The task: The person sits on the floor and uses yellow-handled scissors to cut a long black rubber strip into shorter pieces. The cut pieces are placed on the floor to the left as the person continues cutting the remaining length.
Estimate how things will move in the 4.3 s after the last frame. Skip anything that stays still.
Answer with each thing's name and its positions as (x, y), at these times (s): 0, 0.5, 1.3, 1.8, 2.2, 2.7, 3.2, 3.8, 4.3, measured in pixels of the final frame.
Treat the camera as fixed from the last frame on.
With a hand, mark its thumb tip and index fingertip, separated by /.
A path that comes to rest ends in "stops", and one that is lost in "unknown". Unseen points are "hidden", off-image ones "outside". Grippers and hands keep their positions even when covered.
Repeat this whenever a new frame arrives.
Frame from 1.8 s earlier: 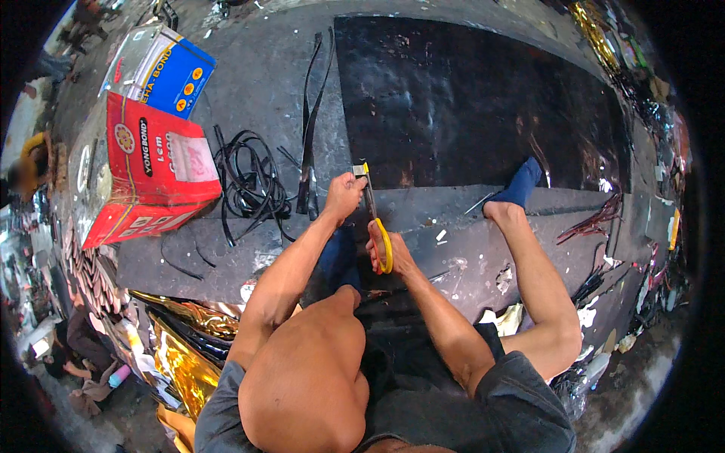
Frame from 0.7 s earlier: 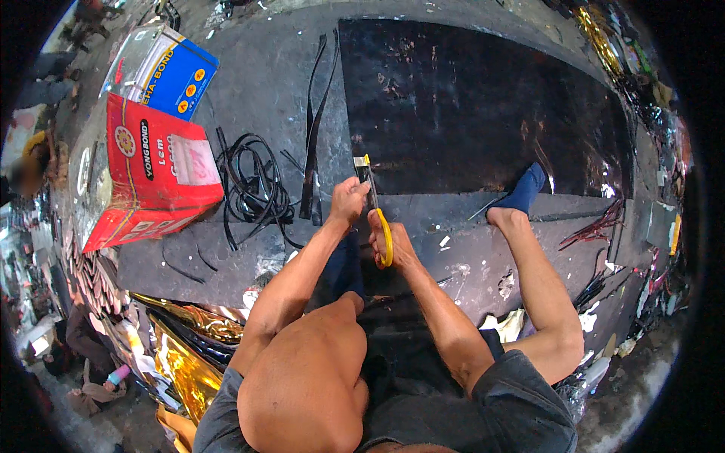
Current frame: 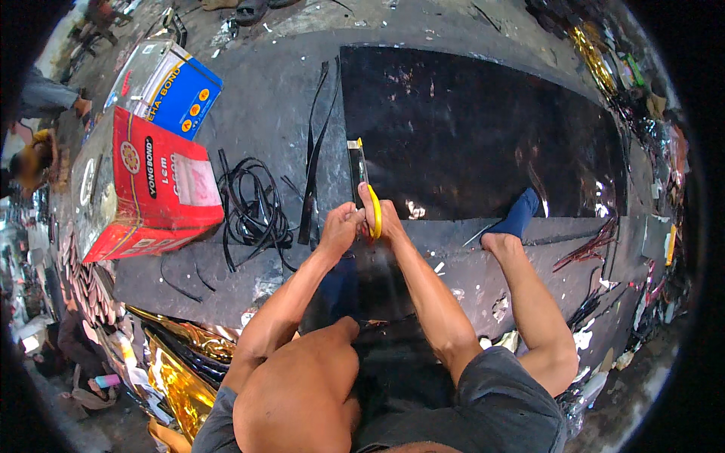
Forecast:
yellow and orange handled scissors: (367, 188) (356, 127) (351, 61) (346, 58) (386, 111) (403, 241) (376, 273) (383, 251) (382, 250)
large glossy black rubber sheet: (485, 134) (484, 132) (484, 132) (484, 132) (484, 132) (493, 146) (488, 148) (489, 144) (490, 142)
black rubber strip: hidden (351, 162) (345, 141) (317, 143) (333, 144) stops
left hand: (361, 212)/(357, 222) (360, 217)/(352, 231) (351, 235)/(344, 249) (330, 233)/(324, 240) (348, 217)/(346, 204) (365, 197)/(360, 195) (366, 194)/(363, 200) (369, 195)/(365, 203) (370, 211)/(366, 218)
right hand: (360, 184)/(361, 221) (351, 118)/(357, 154) (345, 50)/(348, 87) (341, 48)/(350, 81) (387, 105)/(381, 140) (409, 236)/(395, 267) (380, 274)/(370, 300) (383, 252)/(376, 280) (380, 252)/(377, 278)

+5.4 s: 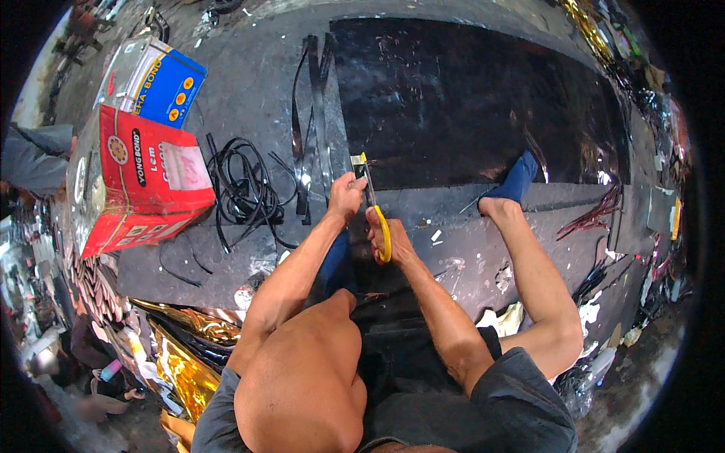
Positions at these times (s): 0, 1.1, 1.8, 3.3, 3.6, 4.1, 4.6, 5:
yellow and orange handled scissors: (374, 208) (371, 189) (352, 82) (397, 236) (381, 246) (390, 223) (386, 218) (387, 216)
black rubber strip: hidden hidden (346, 122) (332, 127) stops
left hand: (365, 179)/(363, 187) (365, 179)/(362, 189) (363, 187)/(355, 201) (369, 166)/(365, 175) (369, 163)/(366, 172) (372, 165)/(367, 177) (374, 183)/(369, 194) (374, 182)/(370, 193)
right hand: (369, 208)/(374, 239) (367, 186)/(371, 220) (344, 70)/(356, 107) (400, 234)/(390, 265) (383, 249)/(375, 273) (391, 226)/(384, 253) (385, 221)/(382, 248) (383, 220)/(381, 247)

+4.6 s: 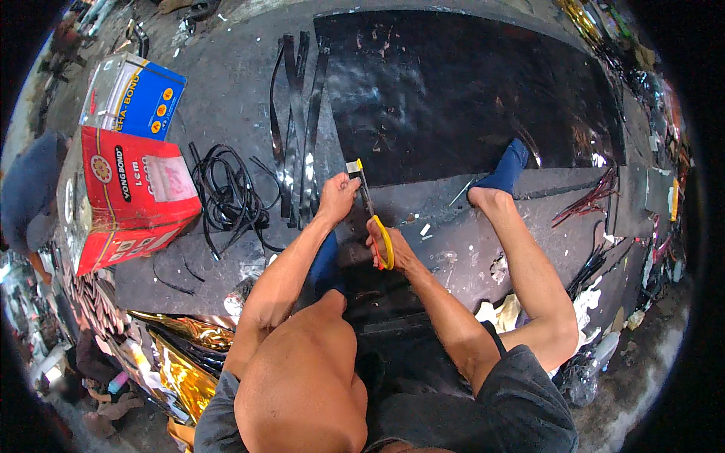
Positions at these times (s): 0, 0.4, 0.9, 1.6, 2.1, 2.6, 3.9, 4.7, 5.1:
yellow and orange handled scissors: (372, 215) (373, 213) (370, 213) (368, 204) (368, 200) (367, 200) (339, 85) (331, 44) (382, 101)
black rubber strip: hidden hidden hidden hidden hidden hidden (339, 126) (314, 120) (315, 110)
left hand: (358, 180)/(354, 191) (358, 179)/(355, 191) (358, 181)/(353, 192) (359, 179)/(355, 189) (358, 179)/(356, 189) (358, 178)/(353, 190) (351, 183)/(344, 199) (317, 209)/(299, 189) (332, 155)/(333, 123)
right hand: (371, 218)/(370, 245) (368, 218)/(369, 245) (370, 215)/(370, 245) (364, 203)/(371, 238) (360, 200)/(370, 233) (363, 198)/(371, 232) (331, 75)/(345, 111) (330, 34)/(333, 70) (397, 97)/(374, 127)

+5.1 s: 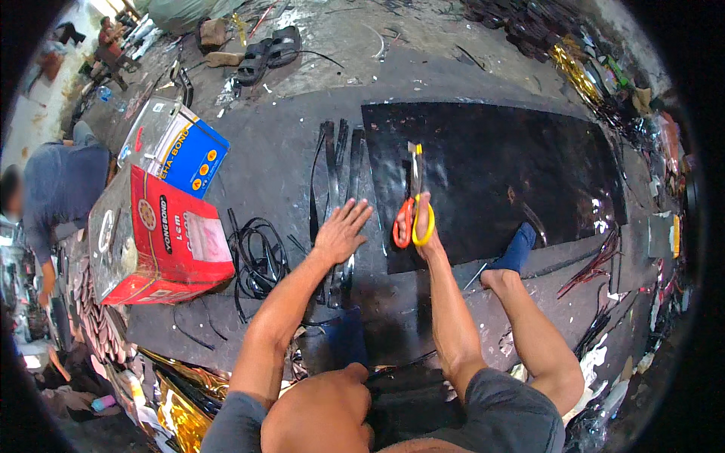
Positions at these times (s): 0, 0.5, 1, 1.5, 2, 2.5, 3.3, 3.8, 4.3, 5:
yellow and orange handled scissors: (415, 197) (448, 234) (435, 238) (410, 253) (378, 324) (366, 327) (370, 315) (370, 308) (368, 307) (366, 303)
large glossy black rubber sheet: (496, 179) (496, 179) (500, 187) (470, 193) (460, 192) stops
bunch of black rubber strips: (335, 204) (313, 195) stops
left hand: (365, 241)/(368, 212) (364, 215)/(353, 199) (379, 219)/(374, 230) (349, 250)/(340, 261) (350, 249)/(348, 260) (351, 248)/(350, 256) (352, 249)/(350, 258) (357, 255)/(353, 266) (358, 267)/(353, 277) (357, 267)/(352, 277)
right hand: (428, 195)/(406, 220) (462, 232)/(432, 252) (446, 239)/(418, 263) (419, 251)/(400, 279) (385, 319)/(374, 348) (375, 325)/(364, 356) (381, 310)/(368, 342) (369, 308)/(366, 336) (366, 310)/(366, 336) (361, 305)/(364, 334)

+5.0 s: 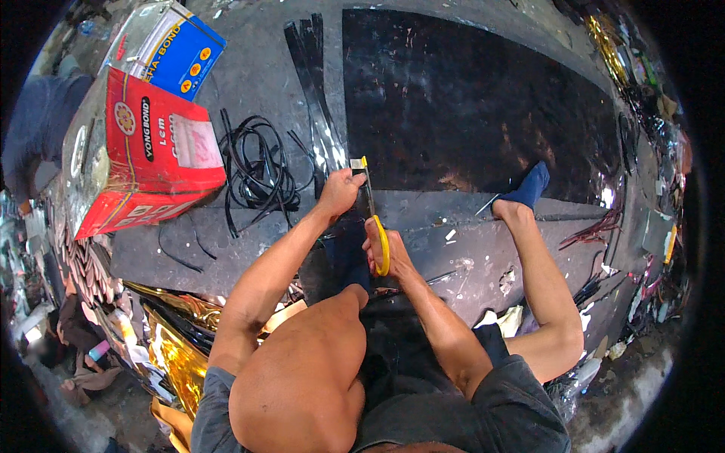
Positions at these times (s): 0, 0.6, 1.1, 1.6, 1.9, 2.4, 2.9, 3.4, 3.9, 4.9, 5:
yellow and orange handled scissors: (373, 216) (369, 206) (367, 178) (362, 117) (359, 72) (351, 33) (356, 20) (354, 19) (404, 89) (385, 253) (382, 247)
large glossy black rubber sheet: (480, 108) (478, 107) (478, 105) (484, 92) (484, 92) (484, 92) (484, 92) (484, 92) (495, 107) (489, 120) (486, 116)
black rubber strip: hidden hidden hidden (351, 130) (349, 110) (343, 97) (349, 97) (337, 100) (316, 112) stops
left hand: (363, 176)/(356, 187) (362, 176)/(360, 184) (363, 175)/(361, 185) (362, 174)/(353, 185) (358, 179)/(351, 191) (350, 185)/(346, 198) (355, 201)/(355, 207) (340, 201)/(335, 213) (364, 166)/(347, 153) (368, 160)/(363, 165) (368, 160)/(363, 165)
right hand: (369, 219)/(368, 252) (365, 204)/(365, 240) (365, 176)/(363, 215) (358, 109)/(361, 148) (354, 61)/(355, 99) (347, 17)/(350, 55) (348, 11)/(352, 49) (348, 8)/(353, 43) (408, 82)/(391, 115) (399, 254)/(375, 282) (395, 249)/(372, 279)

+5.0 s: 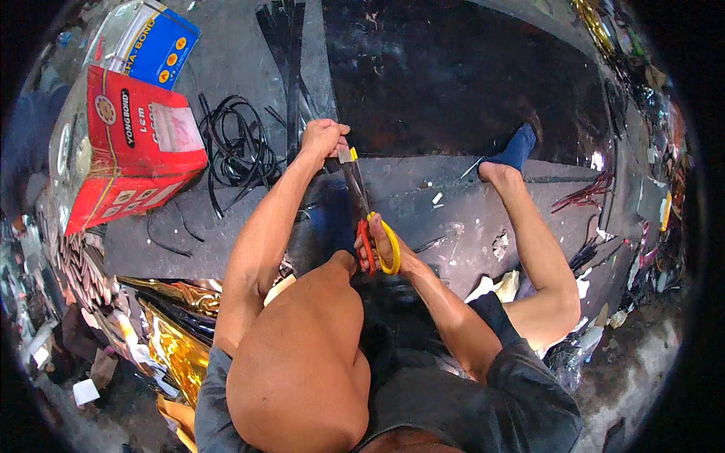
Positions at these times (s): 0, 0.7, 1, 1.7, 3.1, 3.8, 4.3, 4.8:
yellow and orange handled scissors: (366, 213) (368, 190) (368, 189) (365, 184) (358, 154) (347, 90) (338, 22) (334, 5)
large glossy black rubber sheet: (462, 77) (463, 77) (463, 74) (461, 72) (460, 70) (465, 57) stops
black rubber strip: hidden hidden hidden hidden hidden (335, 98) (329, 72) (328, 67)
left hand: (347, 129)/(342, 135) (350, 131)/(346, 142) (357, 147)/(354, 155) (352, 149)/(345, 160) (350, 144)/(347, 154) (348, 143)/(341, 155) (342, 153)/(333, 167) (341, 165)/(332, 178)
right hand: (379, 213)/(360, 248) (370, 187)/(363, 221) (369, 187)/(365, 221) (359, 186)/(362, 219) (353, 152)/(355, 192) (343, 80)/(349, 117) (328, 10)/(338, 47) outside/(333, 31)

